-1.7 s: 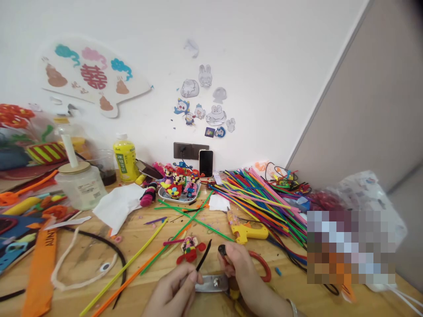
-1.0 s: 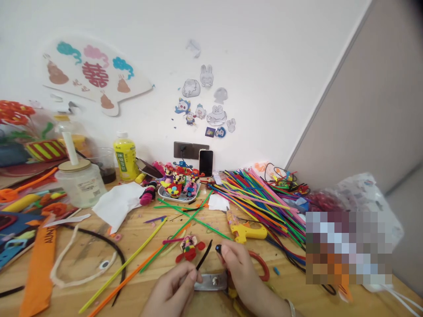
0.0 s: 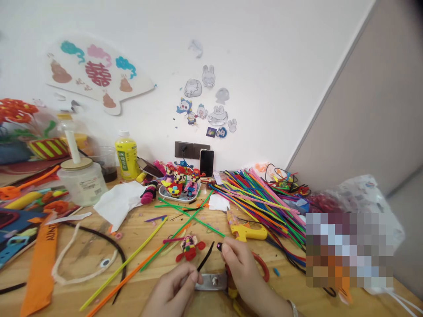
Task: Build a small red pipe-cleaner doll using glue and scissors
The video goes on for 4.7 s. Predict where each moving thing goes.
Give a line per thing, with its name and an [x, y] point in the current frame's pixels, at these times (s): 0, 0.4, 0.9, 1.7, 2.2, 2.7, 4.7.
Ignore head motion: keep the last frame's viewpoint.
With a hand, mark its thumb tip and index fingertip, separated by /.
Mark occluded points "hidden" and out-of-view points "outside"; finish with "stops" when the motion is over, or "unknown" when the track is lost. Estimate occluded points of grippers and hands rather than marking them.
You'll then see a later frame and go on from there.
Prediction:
black pipe cleaner: [206, 258] [206, 258] [205, 257] [205, 259] [198, 254] [183, 239] [179, 243]
orange lighter with black tip: [221, 249] [218, 253] [219, 252] [221, 248] [216, 242] [218, 254] [218, 254]
scissors with red and yellow handles: [222, 282] [222, 282] [222, 282] [222, 282] [222, 282] hidden [232, 251]
left hand: [203, 272]/[198, 291] [203, 270]/[199, 290] [203, 269]/[200, 289] [203, 271]/[198, 293] [198, 264]/[195, 282] [185, 246]/[183, 259] [174, 247]/[171, 273]
right hand: [221, 246]/[231, 262] [218, 250]/[228, 267] [219, 249]/[229, 264] [221, 246]/[230, 262] [218, 246]/[215, 243] unknown

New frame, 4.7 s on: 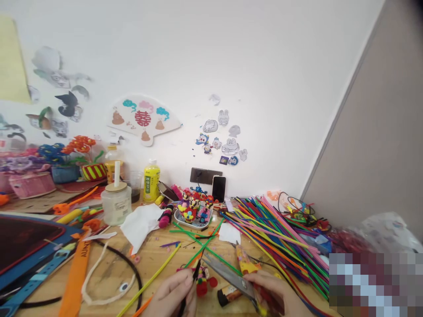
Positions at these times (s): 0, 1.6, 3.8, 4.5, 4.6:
left hand: [193, 274]/[187, 304] [194, 271]/[190, 300] [197, 271]/[191, 298] stops

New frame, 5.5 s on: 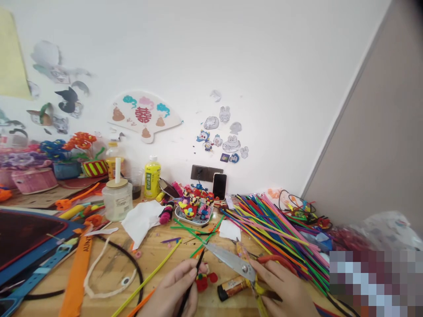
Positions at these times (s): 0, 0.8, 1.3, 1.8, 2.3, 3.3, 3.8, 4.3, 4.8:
black pipe cleaner: [198, 265] [193, 282] [191, 286] [190, 286] [187, 288] [186, 289] [190, 271] [191, 269] [193, 267]
scissors with red and yellow handles: [249, 271] [249, 272] [246, 277] [247, 276] [247, 277] [244, 279] stops
left hand: [198, 264]/[206, 272] [199, 261]/[208, 272] [195, 256]/[203, 281] [196, 259]/[200, 283] [196, 260]/[195, 285] [198, 260]/[197, 284] [196, 262]/[195, 287] [193, 263]/[189, 292] [193, 269]/[189, 292]
right hand: [273, 295]/[249, 262] [275, 288]/[251, 270] [271, 293]/[248, 277] [272, 291]/[249, 275] [271, 291]/[249, 273] [266, 287]/[247, 269] [265, 291]/[245, 266] [265, 290]/[245, 268] [267, 302]/[242, 271]

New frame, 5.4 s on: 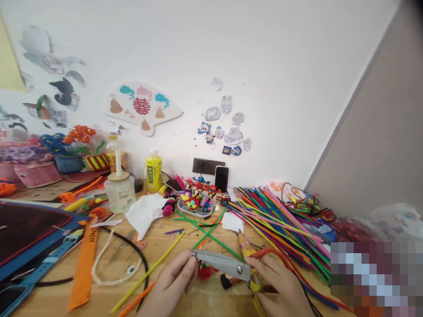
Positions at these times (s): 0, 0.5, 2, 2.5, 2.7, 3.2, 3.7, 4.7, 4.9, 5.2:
black pipe cleaner: [196, 258] [195, 258] [189, 246] [144, 266] [142, 275] [212, 279] [214, 281] [215, 286] stops
scissors with red and yellow handles: [246, 271] [246, 272] [248, 271] [274, 236] stops
left hand: [196, 261]/[193, 281] [198, 262]/[200, 276] [190, 248]/[191, 264] [195, 270]/[201, 263] [195, 277]/[203, 269] [201, 285]/[209, 278] [203, 294]/[209, 281] [212, 307]/[214, 298] unknown
right hand: [269, 291]/[244, 262] [270, 289]/[245, 261] [271, 291]/[245, 261] [283, 249]/[277, 231] [283, 246]/[278, 236] [234, 277]/[230, 276] [219, 288]/[212, 294] [223, 294]/[212, 305] [223, 295]/[214, 314] [224, 296]/outside

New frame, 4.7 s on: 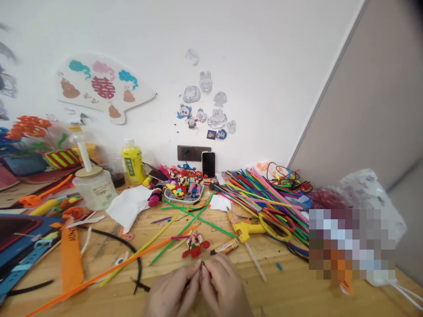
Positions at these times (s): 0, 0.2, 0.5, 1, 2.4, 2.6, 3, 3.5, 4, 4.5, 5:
black pipe cleaner: [202, 263] [202, 265] [203, 266] [203, 265] hidden hidden [186, 246] [167, 237] [168, 248] [167, 252] [161, 249]
scissors with red and yellow handles: [257, 211] [257, 211] [257, 211] [257, 211] [257, 211] [261, 210] [266, 207] [228, 235] [213, 250] stops
right hand: [209, 268]/[200, 280] [210, 269]/[202, 286] [211, 270]/[202, 289] [208, 266]/[199, 284] [215, 252]/[213, 255] [259, 219]/[258, 213] [272, 217]/[272, 202] [234, 255]/[224, 225] [217, 285]/[211, 245] [215, 289]/[209, 245] [211, 280]/[210, 243]

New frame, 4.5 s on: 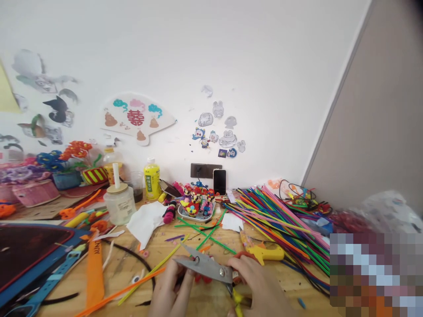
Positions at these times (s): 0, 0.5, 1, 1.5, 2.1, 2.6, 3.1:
black pipe cleaner: [184, 271] [178, 267] hidden hidden [181, 283] [166, 292] [163, 306]
scissors with red and yellow handles: [227, 275] [227, 272] [219, 273] [209, 281] [210, 277] [228, 267] [230, 270]
left hand: [194, 268]/[195, 268] [184, 262]/[187, 257] [184, 255]/[187, 256] [177, 257]/[177, 265] [180, 253]/[181, 264] [184, 244]/[180, 255] [184, 254]/[185, 258]
right hand: outside/[223, 267] [226, 308]/[223, 265] [222, 304]/[218, 262] [216, 310]/[211, 269] [221, 299]/[214, 264] [229, 285]/[227, 255] [225, 285]/[230, 256]

